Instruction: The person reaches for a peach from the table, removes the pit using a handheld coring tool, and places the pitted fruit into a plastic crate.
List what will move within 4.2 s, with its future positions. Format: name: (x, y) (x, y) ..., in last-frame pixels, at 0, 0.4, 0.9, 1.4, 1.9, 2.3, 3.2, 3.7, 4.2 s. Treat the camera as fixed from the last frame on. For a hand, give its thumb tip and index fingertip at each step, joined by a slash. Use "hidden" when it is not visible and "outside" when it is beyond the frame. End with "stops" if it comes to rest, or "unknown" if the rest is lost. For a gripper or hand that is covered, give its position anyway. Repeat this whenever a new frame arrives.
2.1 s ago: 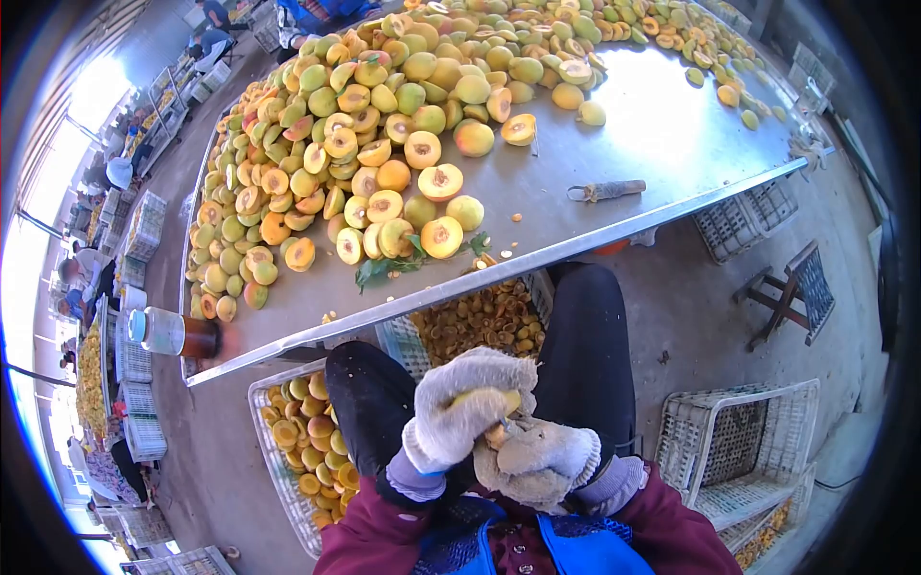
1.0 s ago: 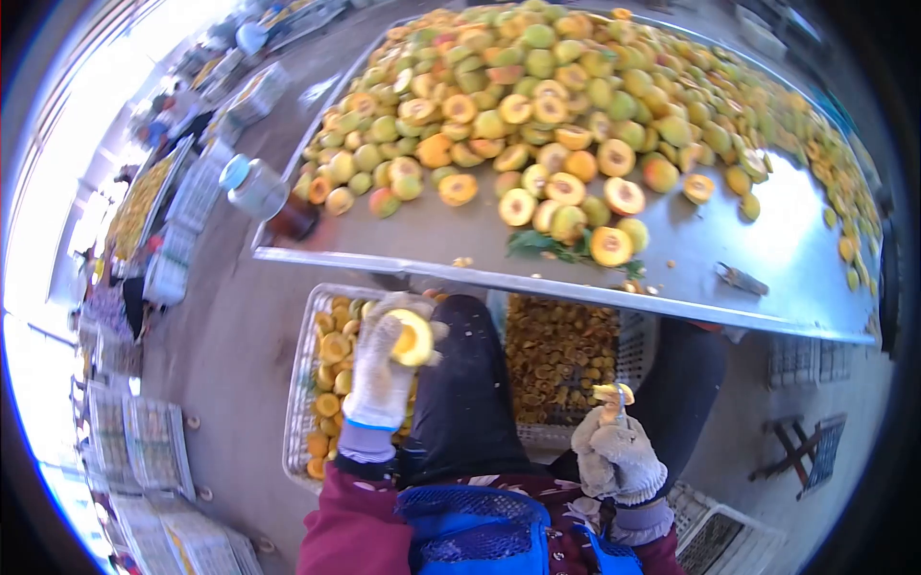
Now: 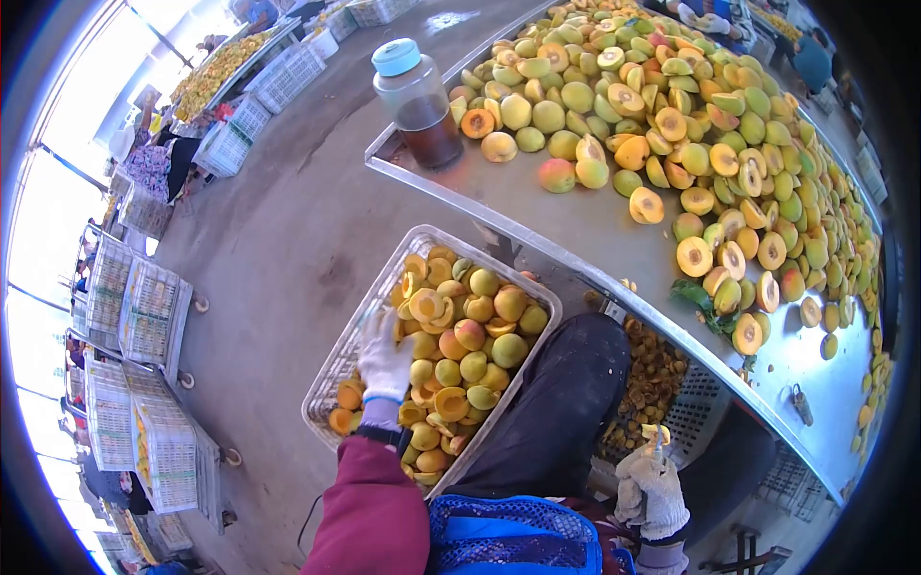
metal coring tool: (658, 447) (650, 446) (644, 434) (646, 439) (641, 449) (631, 460) (683, 487) (673, 470) (718, 464)
left hand: (411, 341)/(394, 314) (432, 291)/(414, 267) (395, 327)/(380, 308) (426, 333)/(415, 300) (385, 439)/(367, 416) (436, 465)/(403, 441) (699, 473)/(703, 456) (699, 456)/(701, 440) (748, 364)/(758, 331)
right hand: (636, 466)/(628, 472) (629, 463)/(622, 472) (620, 453)/(616, 460) (621, 458)/(619, 465) (616, 468)/(613, 474) (605, 478)/(603, 484) (671, 487)/(666, 488) (667, 475)/(672, 469) (708, 472)/(706, 465)

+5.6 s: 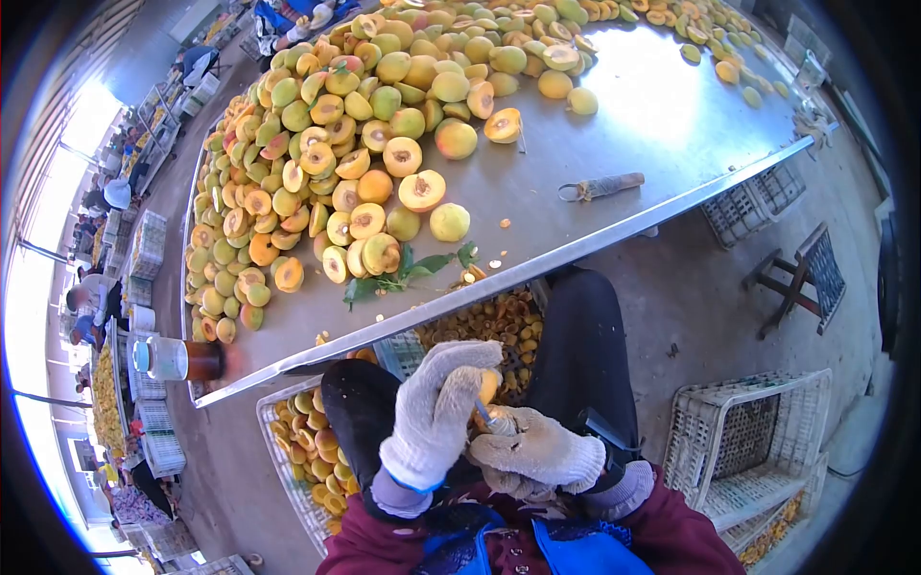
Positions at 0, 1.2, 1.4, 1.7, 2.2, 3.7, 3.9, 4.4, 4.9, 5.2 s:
metal coring tool: (494, 420) (480, 458) (476, 479) (467, 438) (473, 408) (524, 378) (497, 406) (476, 411) (496, 429) (489, 435)
yellow peach half: (486, 385) (495, 429) (470, 417) (372, 380) (289, 340) stops
yellow-green peach half: (357, 259) (357, 259) (357, 259) (357, 259) hidden (465, 402) (431, 383) (444, 399) (467, 411) (469, 404)
blushed yellow-green peach half: (381, 254) (381, 254) (381, 254) (381, 254) (386, 248) (416, 291) stops
left hand: (467, 377)/(480, 353) (479, 426)/(502, 401) (437, 378)/(490, 377) (297, 326)/(292, 316) (404, 266)/(371, 229) (483, 418)/(471, 362) (457, 400)/(452, 353) (407, 395)/(445, 351) (477, 433)/(471, 371) (485, 397)/(490, 364)
right hand: (471, 447)/(476, 448) (482, 483)/(473, 494) (477, 505)/(470, 511) (462, 481)/(463, 483) (456, 433)/(475, 415) (489, 407)/(507, 391) (474, 431)/(493, 413) (459, 434)/(484, 420) (468, 454)/(472, 455) (477, 469)/(485, 480)

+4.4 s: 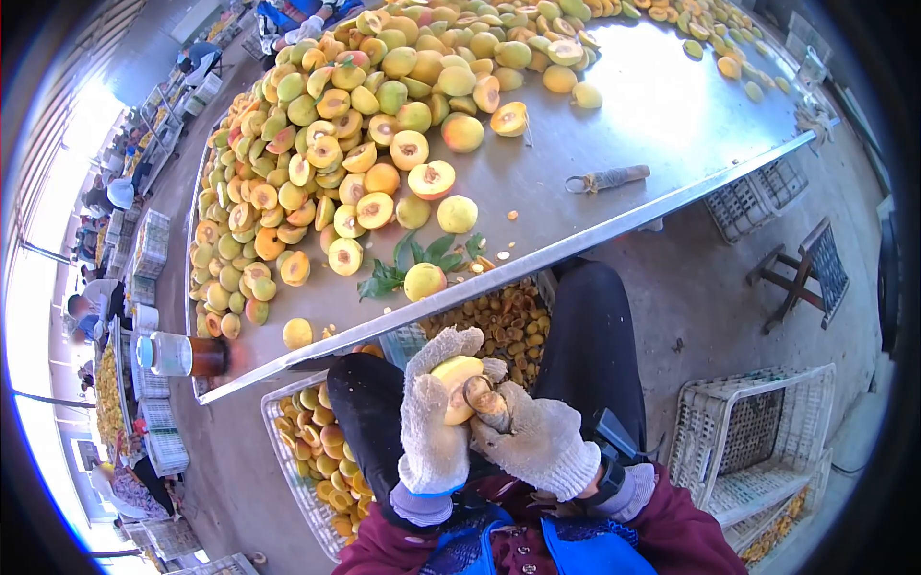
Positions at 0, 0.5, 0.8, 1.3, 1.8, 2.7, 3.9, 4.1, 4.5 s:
metal coring tool: (486, 401) (507, 418) (501, 423) (507, 448) (488, 433) (480, 415) (484, 394) (488, 392) (521, 373)
yellow-green peach half: (455, 387) (481, 397) (482, 391) (494, 422) (489, 405) (316, 304) (319, 327) stops
blushed yellow-green peach half: (424, 282) (424, 282) (424, 282) (424, 282) (424, 282) (424, 282) (462, 372) (466, 368) (448, 381)
left hand: (419, 382)/(456, 339) (490, 420)/(483, 357) (497, 383)/(501, 351) (504, 433)/(523, 388) (464, 381)/(510, 366) (331, 300)/(329, 289) (422, 364)/(460, 333) (438, 365)/(465, 323) (454, 382)/(457, 345)
right hand: (469, 424)/(494, 410) (479, 444)/(483, 445) (489, 458)/(496, 470) (515, 485)/(495, 488) (503, 470)/(481, 479) (466, 453)/(477, 451) (464, 419)/(484, 398) (463, 418)/(480, 398) (486, 395)/(505, 368)

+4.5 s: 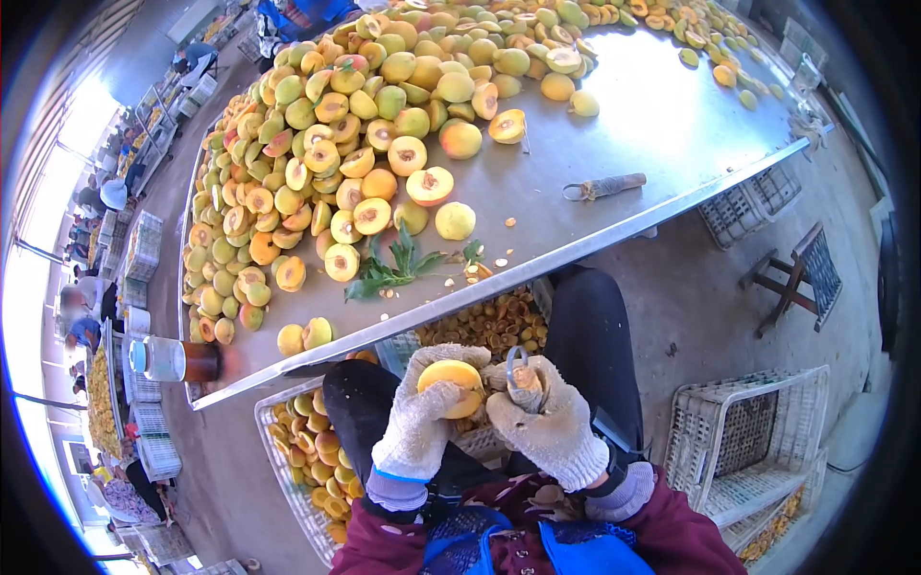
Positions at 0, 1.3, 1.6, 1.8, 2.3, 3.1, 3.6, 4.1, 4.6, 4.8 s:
metal coring tool: (522, 379) (489, 412) (501, 422) (500, 424) (495, 429) (488, 438) (490, 419) (490, 412) (482, 406) (477, 410)
blushed yellow-green peach half: (450, 388) (471, 383) (474, 399) (473, 430) (467, 422) (501, 415) (405, 355) (351, 316) stops
yellow peach half: (341, 262) (341, 262) (341, 262) (341, 262) (341, 262) (341, 262) (341, 262) (341, 262) (348, 258) (367, 282)
sprig of green leaves: (391, 269) (391, 269) (391, 269) (391, 269) (391, 269) (391, 269) (391, 269) (399, 241) hidden hidden
left hand: (457, 389)/(458, 352) (465, 398)/(465, 354) (495, 381)/(494, 356) (512, 398)/(519, 370) (519, 411)/(525, 377) (479, 408)/(514, 390) (330, 306)/(332, 297) (408, 280)/(403, 267) (357, 263)/(328, 234) (377, 276)/(357, 259)
right hand: (487, 402)/(506, 375) (466, 442)/(473, 419) (484, 455)/(484, 459) (490, 473)/(491, 477) (491, 475)/(487, 482) (507, 477)/(488, 494) (481, 464)/(480, 470) (471, 452)/(473, 455) (461, 434)/(468, 429) (460, 434)/(467, 423)

